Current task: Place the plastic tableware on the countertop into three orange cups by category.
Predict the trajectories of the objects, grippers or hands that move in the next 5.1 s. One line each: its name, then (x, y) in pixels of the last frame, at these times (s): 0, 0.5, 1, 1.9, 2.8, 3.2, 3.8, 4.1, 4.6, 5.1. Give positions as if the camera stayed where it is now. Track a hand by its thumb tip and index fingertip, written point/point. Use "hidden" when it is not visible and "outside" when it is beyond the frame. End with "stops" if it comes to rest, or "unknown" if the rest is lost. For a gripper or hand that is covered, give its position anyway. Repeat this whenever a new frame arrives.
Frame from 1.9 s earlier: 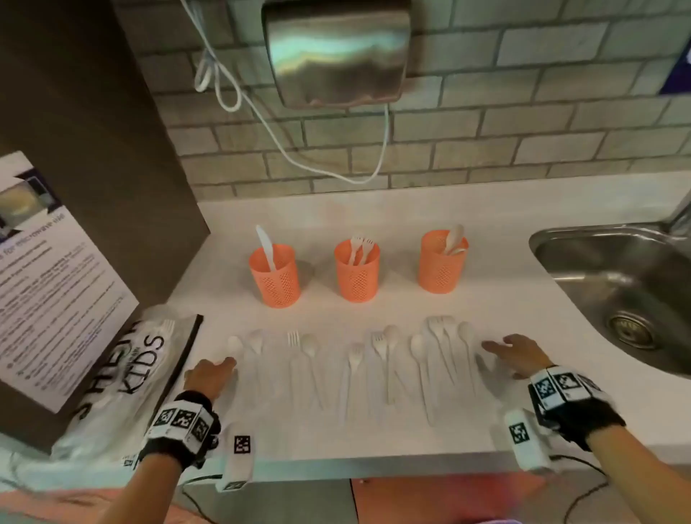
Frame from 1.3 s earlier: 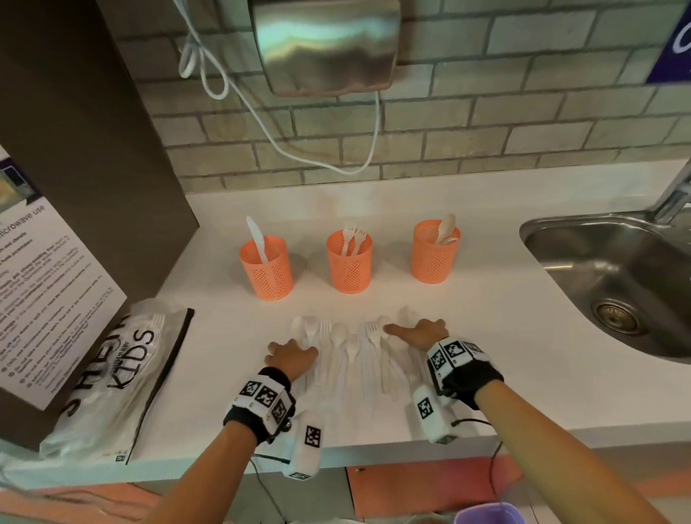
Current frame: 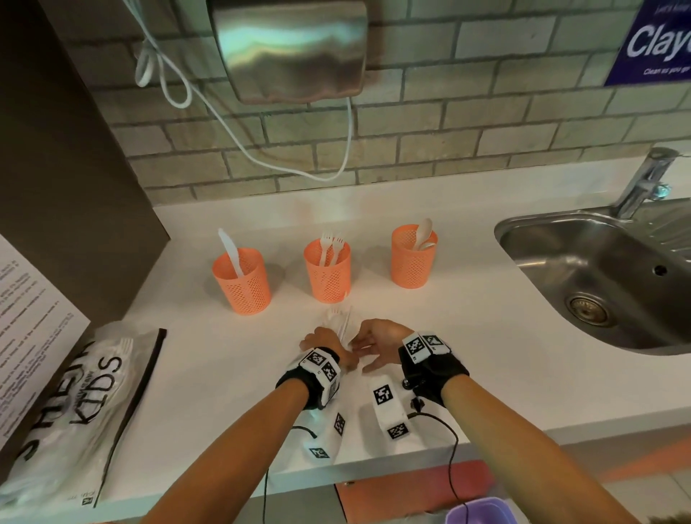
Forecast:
bunch of white plastic cutlery: (340, 333) (349, 331) (351, 305) (342, 312) (331, 324) (321, 323) (342, 327) (328, 336) (327, 349) (357, 316)
left hand: (355, 357)/(321, 337) (342, 358)/(330, 333) (355, 344)/(342, 314) (360, 331)/(350, 315) (357, 332)/(346, 311) unknown
right hand: (359, 339)/(354, 344) (353, 341)/(352, 344) (339, 308)/(362, 283) (323, 239)/(319, 196) (303, 309)/(303, 297) (296, 320)/(299, 311) (330, 266)/(321, 262) (345, 282)/(338, 282) (337, 285)/(325, 298) (336, 314)/(329, 321)

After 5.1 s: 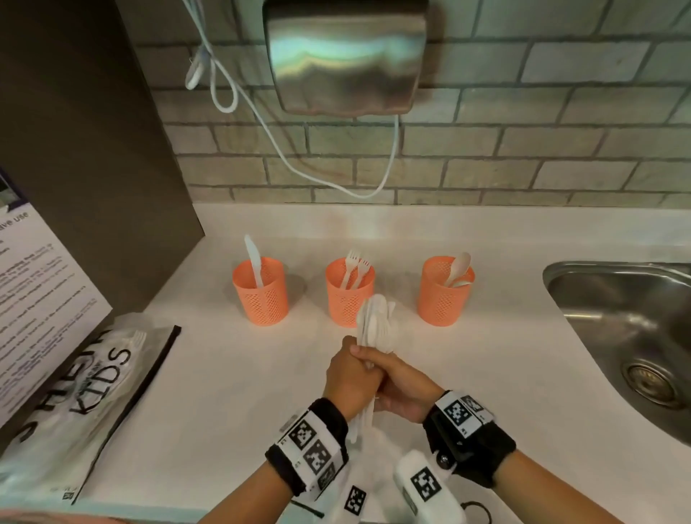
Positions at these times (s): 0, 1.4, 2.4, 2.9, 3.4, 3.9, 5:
bunch of white plastic cutlery: (370, 351) (379, 368) (381, 364) (382, 359) (376, 362) (390, 344) (377, 341)
bunch of white plastic knives: hidden hidden (362, 302) (366, 287) (349, 282) (309, 306) (314, 304)
left hand: (381, 353)/(373, 351) (380, 325)/(365, 338) (380, 310)/(369, 322) (373, 298)/(365, 307) (351, 265)/(355, 266) (334, 288)/(334, 298) (347, 294)/(345, 303)
right hand: (345, 349)/(339, 352) (355, 359)/(354, 349) (363, 357)/(359, 352) (360, 358)/(361, 355) (354, 362)/(359, 364) (368, 345)/(369, 338) (362, 342)/(347, 333)

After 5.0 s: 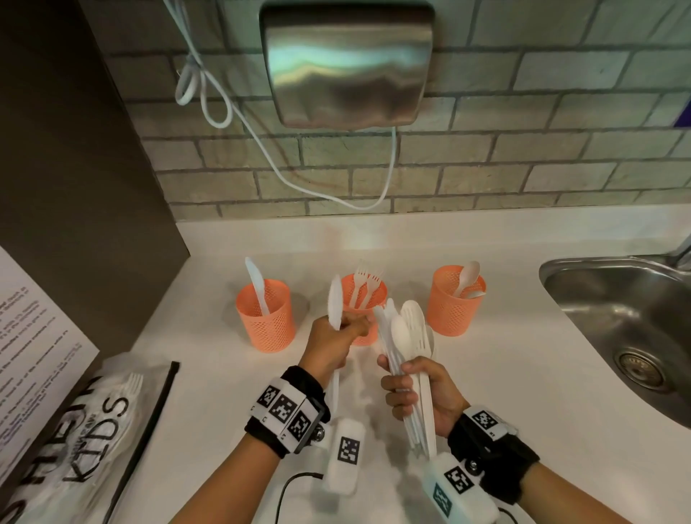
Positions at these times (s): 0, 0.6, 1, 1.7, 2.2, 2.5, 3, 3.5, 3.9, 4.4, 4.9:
bunch of white plastic cutlery: (412, 367) (409, 371) (412, 371) (417, 370) (420, 369) (417, 372) (411, 371) (401, 369) (399, 373) (398, 370) (424, 361)
bunch of white plastic knives: (335, 330) (346, 332) (351, 334) (320, 323) (358, 350) (362, 350) (343, 348) (326, 332) (332, 321) (334, 325) (251, 264)
left hand: (368, 317)/(367, 326) (373, 316)/(373, 324) (376, 321)/(377, 329) (314, 298)/(327, 300) (389, 328)/(379, 339) (394, 335)/(391, 341) (361, 319)/(366, 326) (354, 307)/(347, 316) (353, 301)/(350, 314) (347, 295)/(354, 303) (251, 226)/(257, 248)
right hand: (398, 371)/(378, 361) (389, 374)/(364, 365) (390, 368)/(369, 366) (393, 374)/(388, 367) (405, 371)/(388, 360) (392, 373)/(383, 365) (384, 370)/(378, 376) (377, 381)/(380, 379) (377, 389)/(377, 381) (374, 386)/(375, 378) (400, 366)/(407, 370)

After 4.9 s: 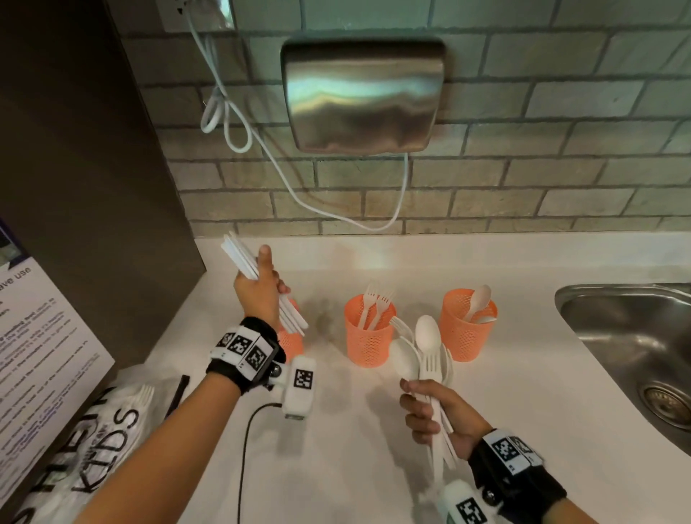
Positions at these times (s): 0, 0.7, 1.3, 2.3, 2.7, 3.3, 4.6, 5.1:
bunch of white plastic cutlery: (430, 387) (426, 378) (410, 379) (415, 399) (406, 410) (405, 412) (406, 396) (407, 391)
bunch of white plastic knives: (262, 283) (271, 306) stops
bunch of white plastic forks: hidden hidden hidden (343, 334) (346, 340) (308, 319) (342, 362) (337, 343)
left hand: (264, 246)/(269, 267) (278, 268)/(267, 265) (335, 307)/(347, 301) (364, 341)/(373, 329) (365, 336)/(367, 337) (307, 296)/(314, 307) (366, 347)/(372, 350) (362, 334)/(362, 350)
right hand: (406, 391)/(412, 396) (406, 371)/(407, 380) (385, 368)/(384, 378) (392, 405)/(392, 409) (383, 413)/(380, 416) (380, 414)/(383, 413) (385, 370)/(381, 390) (381, 388)/(389, 399)

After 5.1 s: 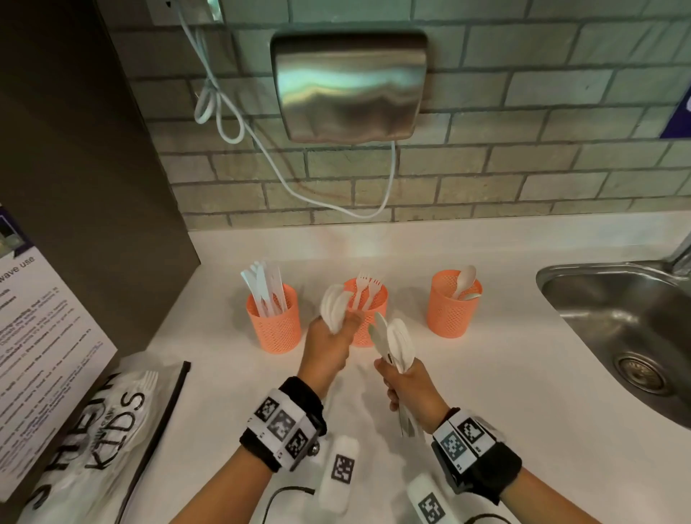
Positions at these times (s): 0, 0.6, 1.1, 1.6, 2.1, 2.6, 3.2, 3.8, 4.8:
bunch of white plastic cutlery: (399, 362) (400, 366) (393, 355) (396, 353) (380, 357) (393, 389) (407, 357) (406, 365) (439, 359)
bunch of white plastic forks: (334, 319) (351, 314) (319, 348) (348, 348) (350, 344) (352, 342) (361, 327) (353, 337) (348, 314)
left hand: (357, 310)/(358, 324) (363, 301)/(363, 295) (341, 325)/(333, 335) (392, 340)/(386, 344) (396, 337)/(383, 333) (390, 340)/(384, 355) (389, 330)/(385, 325) (372, 330)/(363, 321) (379, 299)/(377, 308)
right hand: (376, 361)/(384, 370) (382, 366)/(383, 354) (393, 370)/(398, 347) (396, 369)/(400, 347) (378, 376)/(387, 339) (365, 405)/(351, 390) (385, 372)/(389, 362) (377, 377)/(381, 359) (415, 360)/(428, 373)

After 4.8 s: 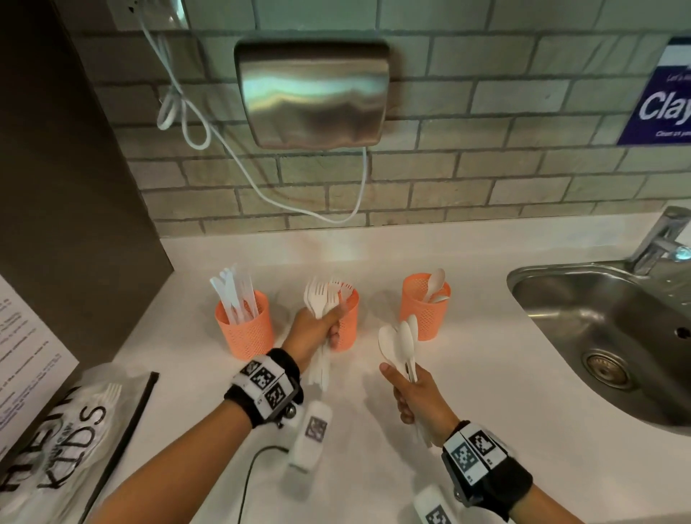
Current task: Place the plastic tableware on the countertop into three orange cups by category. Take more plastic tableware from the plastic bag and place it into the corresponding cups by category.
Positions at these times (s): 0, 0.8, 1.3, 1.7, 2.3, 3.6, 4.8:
bunch of white plastic cutlery: (405, 362) (438, 330) (438, 318) hidden hidden (418, 280) (418, 280)
bunch of white plastic forks: (320, 319) (336, 293) (350, 290) (339, 294) stops
left hand: (345, 303)/(343, 312) (353, 265)/(339, 255) (348, 262)/(352, 248) unknown
right hand: (381, 363)/(394, 376) (419, 334)/(429, 346) (422, 317)/(428, 331) unknown

